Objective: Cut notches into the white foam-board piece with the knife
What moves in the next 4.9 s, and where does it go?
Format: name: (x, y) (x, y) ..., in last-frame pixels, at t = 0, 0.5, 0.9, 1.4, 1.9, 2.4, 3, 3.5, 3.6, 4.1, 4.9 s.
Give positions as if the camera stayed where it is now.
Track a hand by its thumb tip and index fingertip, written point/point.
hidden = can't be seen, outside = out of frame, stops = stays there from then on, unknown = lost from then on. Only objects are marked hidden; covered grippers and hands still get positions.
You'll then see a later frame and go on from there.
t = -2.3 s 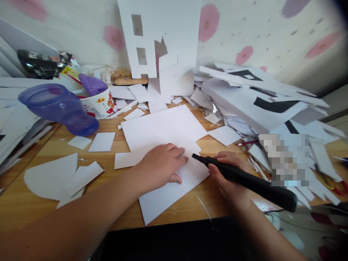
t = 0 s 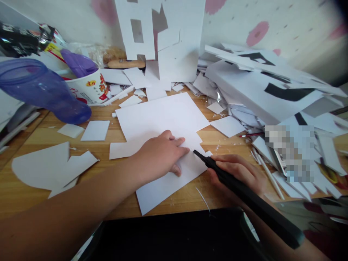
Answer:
black utility knife: (247, 196) (256, 202) (259, 198) (292, 172) (232, 145) (228, 142) (227, 141) (223, 139) (224, 139) (228, 135) (234, 127)
left hand: (179, 172)/(185, 155) (179, 172)/(184, 156) (178, 171)/(186, 153) (178, 171)/(186, 154) (177, 180)/(188, 151) (177, 179)/(189, 151) (177, 181)/(189, 152) (175, 179)/(188, 151) stops
right hand: (211, 171)/(215, 166) (215, 178)/(220, 171) (217, 175)/(221, 169) (256, 174)/(255, 156) (204, 146)/(211, 149) (198, 147)/(205, 149) (193, 150)/(201, 152) (195, 148)/(201, 149) (195, 147)/(202, 149) (201, 143)/(207, 144) (208, 137)/(212, 139)

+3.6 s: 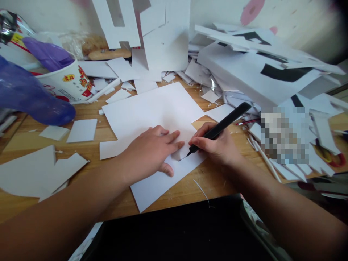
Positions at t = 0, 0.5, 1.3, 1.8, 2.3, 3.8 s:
black utility knife: (219, 128) (223, 124) (229, 114) (273, 107) (260, 173) (214, 170)
left hand: (172, 174)/(183, 144) (172, 173)/(182, 144) (172, 173)/(181, 144) (173, 173)/(182, 144) (160, 130)/(162, 124) (134, 111)/(128, 101)
right hand: (189, 139)/(197, 140) (195, 135)/(202, 135) (202, 128)/(207, 129) (225, 115)/(231, 122) (225, 151)/(231, 149) (208, 154)/(201, 151)

